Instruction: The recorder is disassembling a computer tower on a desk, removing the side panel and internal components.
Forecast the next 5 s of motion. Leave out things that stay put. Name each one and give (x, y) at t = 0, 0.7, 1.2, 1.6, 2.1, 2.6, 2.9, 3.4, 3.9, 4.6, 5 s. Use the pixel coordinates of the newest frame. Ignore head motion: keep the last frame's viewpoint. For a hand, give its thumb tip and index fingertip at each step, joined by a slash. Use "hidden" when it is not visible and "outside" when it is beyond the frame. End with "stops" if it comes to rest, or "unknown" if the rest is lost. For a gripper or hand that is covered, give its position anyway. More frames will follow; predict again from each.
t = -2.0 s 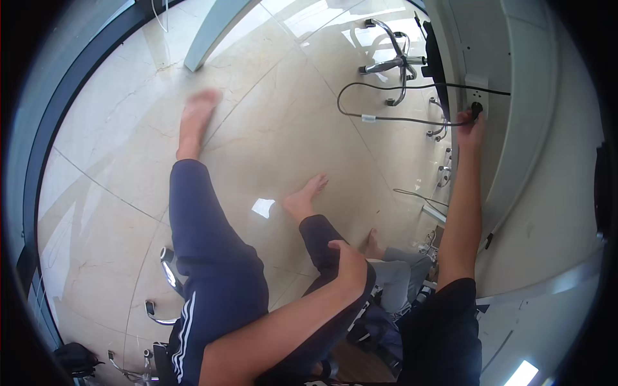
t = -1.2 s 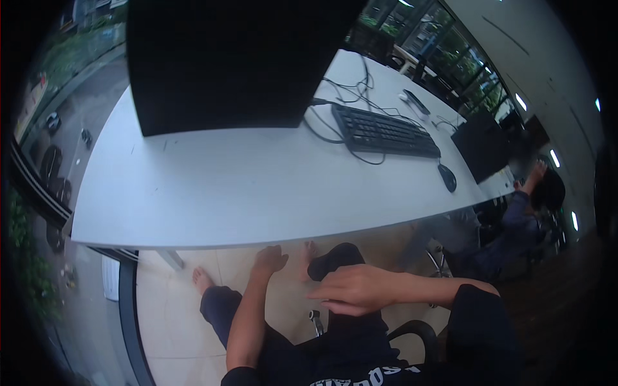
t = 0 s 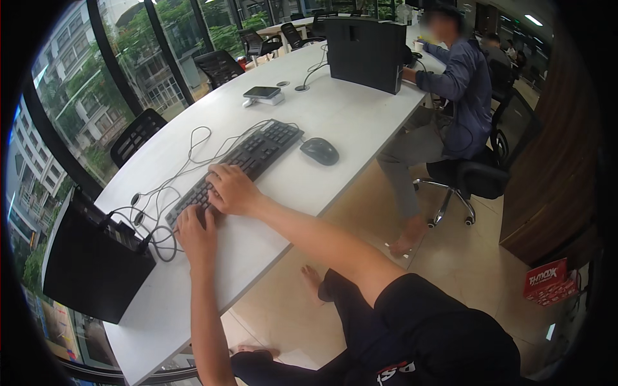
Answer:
right hand: (210, 195)/(209, 181) (216, 200)/(215, 189) (217, 195)/(215, 183) (216, 192)/(214, 176) (217, 195)/(217, 187) stops

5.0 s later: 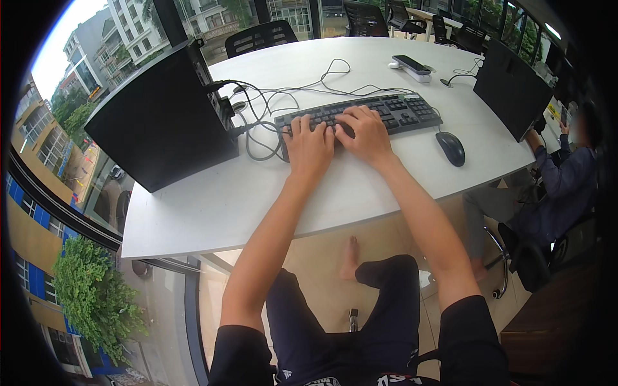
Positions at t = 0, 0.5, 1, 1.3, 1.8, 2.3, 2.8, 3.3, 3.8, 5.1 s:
left hand: (328, 131)/(321, 121) (329, 130)/(320, 121) (333, 138)/(322, 123) (332, 137)/(322, 125) (334, 135)/(321, 116) (332, 133)/(322, 121) (333, 131)/(320, 112) (332, 131)/(317, 115) (332, 132)/(317, 120) (326, 130)/(310, 110)
right hand: (338, 128)/(339, 123) (337, 129)/(339, 117) (339, 129)/(339, 121) (339, 126)/(340, 118) (339, 128)/(342, 110) (341, 121)/(346, 97) (342, 120)/(351, 95) (345, 118)/(357, 93) (366, 108)/(384, 92) (346, 123)/(357, 99)

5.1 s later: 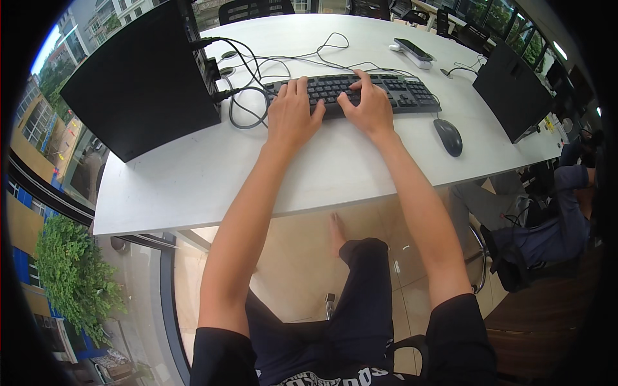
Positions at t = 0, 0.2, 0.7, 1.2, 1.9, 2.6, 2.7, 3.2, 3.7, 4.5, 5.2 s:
left hand: (319, 102)/(304, 79) (320, 101)/(306, 87) (326, 103)/(312, 93) (327, 105)/(316, 91) (323, 104)/(313, 84) (327, 101)/(312, 97) (324, 102)/(312, 95) (326, 104)/(321, 90) (329, 106)/(322, 97) (330, 61)/(324, 53) (357, 185)/(361, 151)
right hand: (340, 97)/(355, 74) (338, 97)/(346, 82) (336, 98)/(345, 90) (344, 91)/(366, 59) (332, 98)/(348, 64) (333, 96)/(338, 88) (336, 90)/(343, 77) (336, 99)/(335, 89) (334, 97)/(334, 91) (349, 159)/(352, 164) (259, 285)/(265, 289)

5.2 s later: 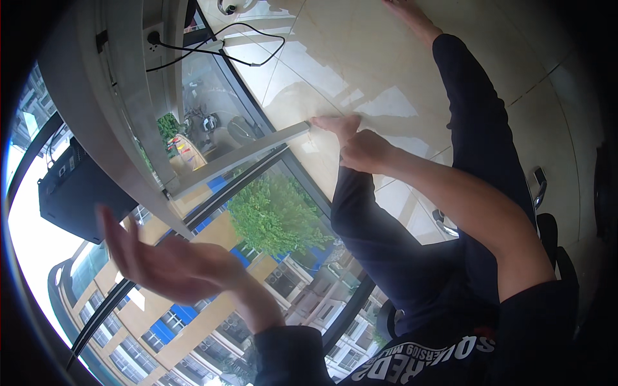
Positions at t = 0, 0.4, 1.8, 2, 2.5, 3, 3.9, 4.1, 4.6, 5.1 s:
black power cord: (253, 65) (253, 65) (248, 84) (248, 85) (248, 88) (247, 85) (269, 209) (274, 239) (308, 137) (180, 111)
left hand: (154, 216)/(126, 200) (217, 91)/(229, 92) (167, 47)/(175, 48) (167, 47)/(175, 49) (169, 51)/(178, 51) (167, 55)/(174, 54) (373, 134)/(378, 132) (400, 136)/(395, 130) (410, 142)/(404, 134) (389, 149)/(386, 138)
right hand: (347, 161)/(358, 160) (309, 108)/(321, 127) (314, 152)/(317, 149) (311, 151)/(313, 146) (306, 139)/(304, 133) (292, 116)/(287, 108) (374, 98)/(378, 114) (394, 109)/(396, 115) (396, 67)/(399, 73) (369, 43)/(374, 45)

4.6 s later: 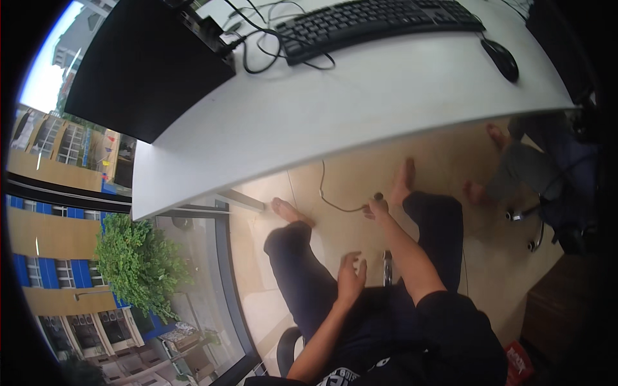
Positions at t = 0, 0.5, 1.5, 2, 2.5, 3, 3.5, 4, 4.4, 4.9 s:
black power cord: (340, 207) (257, 77) (257, 77) (257, 77) (261, 78) (259, 77) (256, 72) (255, 75) (256, 75) (256, 69)
right hand: (368, 199)/(366, 205) (357, 170)/(357, 173) (332, 43)/(317, 46) (268, 37)/(265, 29) (255, 61)/(259, 54) (255, 58)/(259, 53) (253, 58)/(256, 51) stops

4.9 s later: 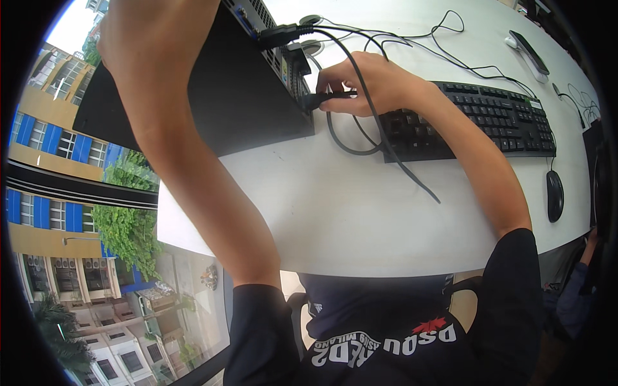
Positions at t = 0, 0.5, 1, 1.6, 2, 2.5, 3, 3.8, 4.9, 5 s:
right hand: (329, 108)/(329, 95) (328, 106)/(330, 94) (328, 108)/(330, 96) (321, 108)/(320, 85) (317, 106)/(314, 95) (321, 108)/(312, 88) (323, 106)/(311, 83) (326, 102)/(327, 91) (319, 114)/(325, 99) (322, 113)/(327, 99)

